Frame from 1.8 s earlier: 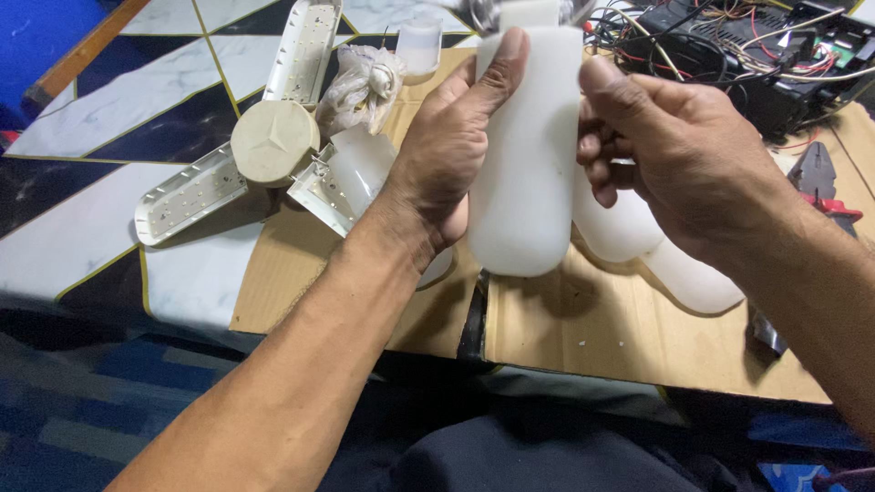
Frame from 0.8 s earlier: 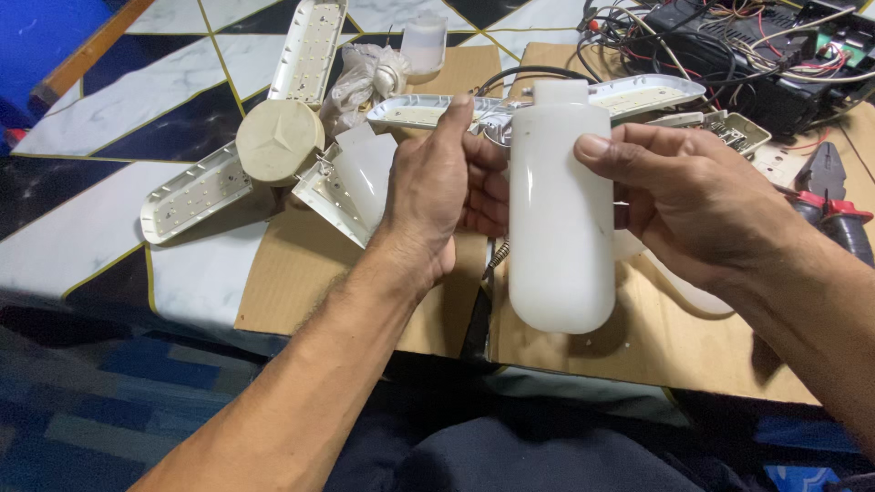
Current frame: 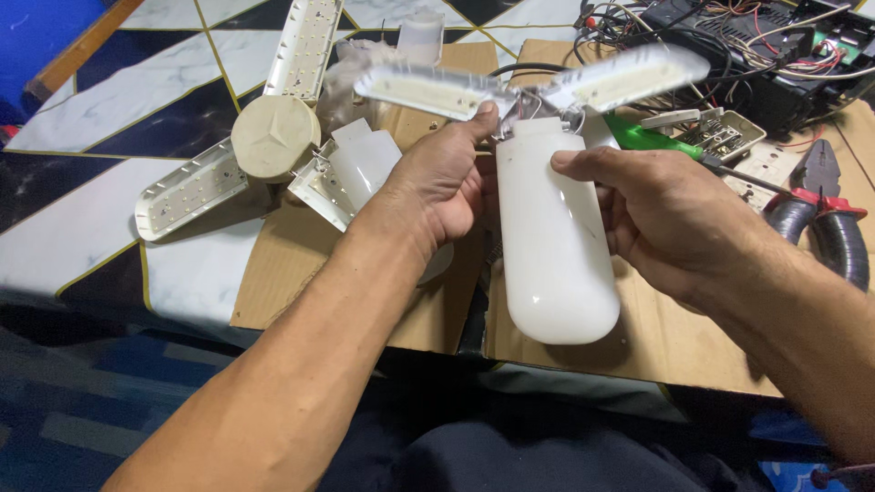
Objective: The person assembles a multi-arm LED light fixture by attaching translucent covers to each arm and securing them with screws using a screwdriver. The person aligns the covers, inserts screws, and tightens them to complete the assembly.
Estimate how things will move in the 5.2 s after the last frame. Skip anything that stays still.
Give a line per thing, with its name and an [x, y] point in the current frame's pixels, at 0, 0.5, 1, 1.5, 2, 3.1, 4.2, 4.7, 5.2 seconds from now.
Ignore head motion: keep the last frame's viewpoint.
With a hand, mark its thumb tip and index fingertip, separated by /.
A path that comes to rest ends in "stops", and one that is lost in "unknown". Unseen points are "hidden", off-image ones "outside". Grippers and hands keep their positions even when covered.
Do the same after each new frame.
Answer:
three-arm white LED light fixture: [526, 109] [533, 83] [520, 82] [533, 95] [504, 35] [342, 70] [356, 70] stops
translucent white cover: [610, 225] [610, 225] [610, 225] [610, 225] [610, 225] [610, 225] [546, 132] [528, 156] [594, 126]
translucent white cover: [686, 281] [686, 281] [686, 281] [686, 281] [686, 281] [686, 281] [686, 281] [686, 281] [659, 232]
left hand: [491, 100]/[511, 112] [524, 89]/[506, 92] [493, 85]/[479, 91] [426, 60]/[492, 74] [494, 117]/[516, 88] [288, 37]/[313, 28] [317, 59]/[328, 52] [310, 54]/[324, 48] [317, 53]/[332, 50]
right hand: [568, 161]/[559, 177] [574, 151]/[562, 179] [683, 68]/[697, 91] [628, 153]/[628, 52] [538, 113]/[598, 20] [652, 79]/[637, 75] [532, 204]/[542, 194] [521, 222]/[532, 191] [605, 176]/[626, 111]

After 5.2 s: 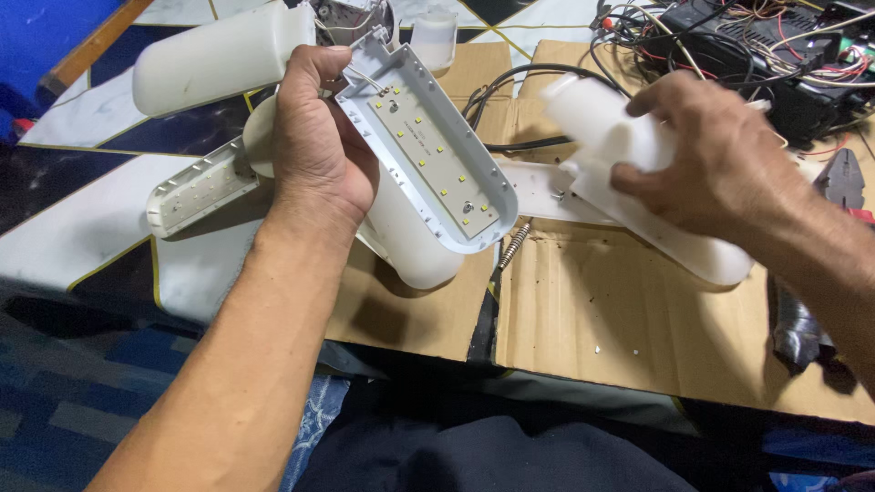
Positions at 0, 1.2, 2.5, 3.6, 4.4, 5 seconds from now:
speckled translucent cover: [554, 193] [554, 193] [530, 198] [517, 194] [529, 198] [515, 196]
translucent white cover: [612, 126] [644, 72] [601, 107] stops
translucent white cover: [677, 235] [655, 145] [647, 158] stops
left hand: [333, 47]/[347, 43] [336, 51]/[355, 42] [343, 56]/[364, 48] [325, 55]/[341, 46] [321, 58]/[341, 50] [335, 56]/[356, 50]
right hand: [620, 177]/[643, 111] [681, 123]/[677, 50] [525, 196]/[543, 189] [516, 194]/[520, 185] [525, 182]/[530, 174] [506, 194]/[514, 186]

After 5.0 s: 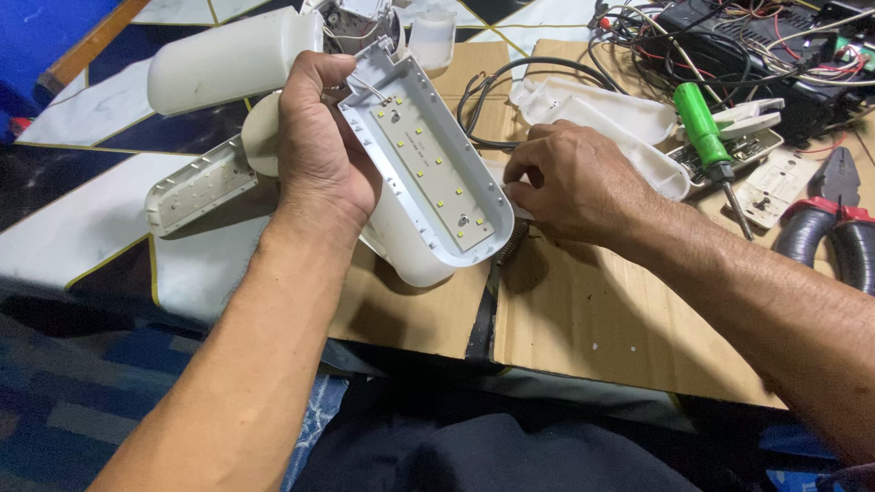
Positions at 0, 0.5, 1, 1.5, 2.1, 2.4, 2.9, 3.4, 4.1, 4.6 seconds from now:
three-arm white LED light fixture: [375, 74] [380, 78] [365, 69] [370, 63] [418, 41] [432, 35] [430, 45] [443, 35] [474, 22] [484, 28]
speckled translucent cover: [517, 195] [547, 197] [526, 195] [551, 159] [503, 133] [512, 136] [520, 125] [511, 152] [531, 178] [542, 183]
left hand: [338, 56]/[359, 49] [343, 61]/[363, 59] [321, 53]/[339, 47] [316, 44]/[348, 39] [388, 57]/[415, 70] [412, 62]/[424, 64] [429, 65]/[418, 71] [412, 50]/[429, 69] [475, 66]/[467, 58] [484, 67]/[494, 65]
right hand: [508, 194]/[516, 186] [571, 154]/[573, 148] [516, 226]/[526, 210] [581, 115]/[584, 119] [498, 182]/[561, 72] [495, 189]/[561, 85] [505, 194]/[559, 111] [474, 222]/[555, 117] [523, 117]/[548, 134] [532, 107]/[536, 142]

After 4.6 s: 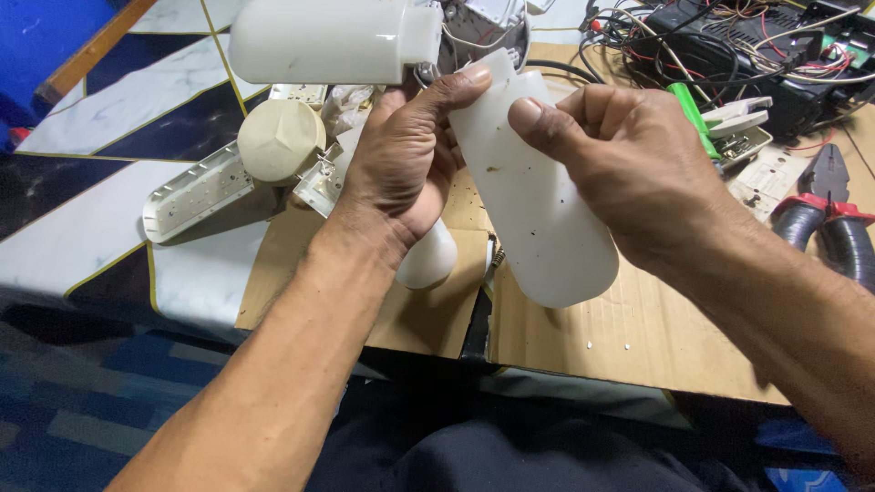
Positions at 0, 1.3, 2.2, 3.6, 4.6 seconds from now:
three-arm white LED light fixture: [472, 38] [448, 40] [530, 29] [533, 21] [568, 17]
speckled translucent cover: [533, 189] [519, 176] [556, 178] [536, 164] [570, 150]
left hand: [472, 76]/[483, 74] [454, 59]/[453, 56] [525, 88]/[529, 97] [540, 56]/[543, 78] [521, 72]/[546, 88]
right hand: [520, 115]/[527, 148] [535, 145]/[531, 171] [582, 73]/[550, 89] [575, 66]/[534, 86] [613, 32]/[567, 61]

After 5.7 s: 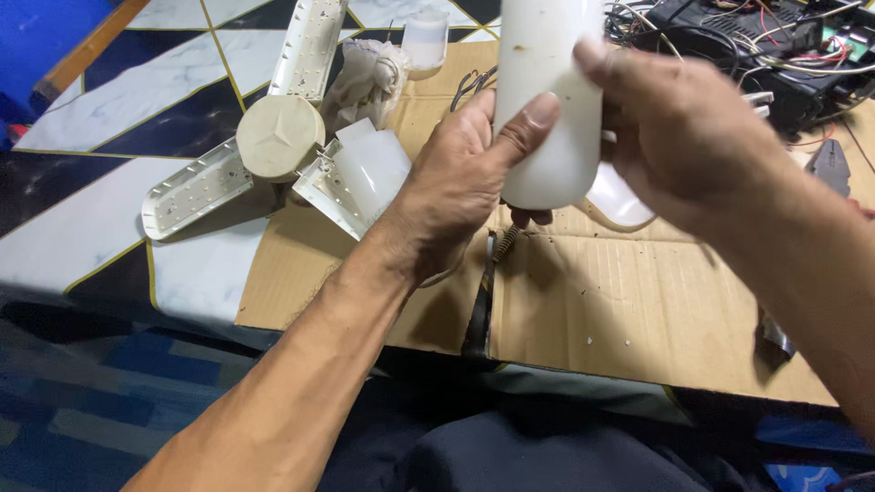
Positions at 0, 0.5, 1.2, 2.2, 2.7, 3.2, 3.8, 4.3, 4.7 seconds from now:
three-arm white LED light fixture: hidden [541, 2] [540, 25] [537, 47] [513, 57] [490, 35] [596, 17] [482, 35] [376, 77]
speckled translucent cover: [550, 89] [540, 92] [541, 158] [548, 191] [508, 210] [448, 194] [431, 116] [308, 53] [109, 19]
left hand: [544, 106]/[557, 111] [536, 104]/[543, 117] [523, 102]/[572, 119] [512, 68]/[537, 115] [497, 74]/[490, 103] [467, 41]/[471, 49] [420, 79]/[470, 60] [523, 54]/[537, 55] [350, 22]/[382, 15]
right hand: [591, 54]/[560, 81] [554, 152]/[549, 156] [583, 74]/[564, 116] [566, 97]/[568, 136] [619, 69]/[586, 110] [634, 65]/[666, 13] [642, 59]/[661, 7] [509, 128]/[573, 24] [497, 140]/[507, 127]

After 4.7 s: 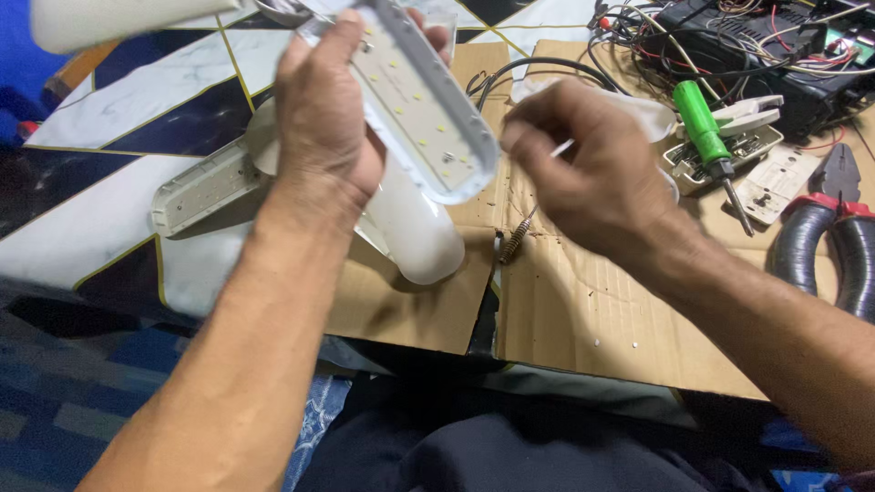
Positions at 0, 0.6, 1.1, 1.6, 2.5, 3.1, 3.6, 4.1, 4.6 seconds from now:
three-arm white LED light fixture: [383, 75] [353, 76] [345, 70] [384, 70] [476, 73] [440, 80] [528, 108] [540, 113] [544, 114]
speckled translucent cover: [123, 16] [61, 16] hidden hidden hidden hidden hidden hidden hidden
translucent white cover: [414, 230] [422, 239] [483, 190] [561, 115] [620, 108] [563, 204] [611, 266] stops
left hand: [359, 21]/[389, 13] [315, 17]/[364, 21] [311, 15]/[357, 14] [366, 23]/[404, 21] [450, 65]/[518, 88] [413, 65]/[479, 92] [507, 94]/[571, 149] [531, 107]/[566, 148] [536, 106]/[564, 146]
right hand: [503, 138]/[513, 126] [430, 293]/[422, 183] [509, 186]/[492, 143] [600, 166]/[580, 127] [585, 119]/[589, 83] [561, 258]/[604, 187] [540, 61]/[525, 46] [539, 93]/[540, 77] [559, 91]/[552, 76]

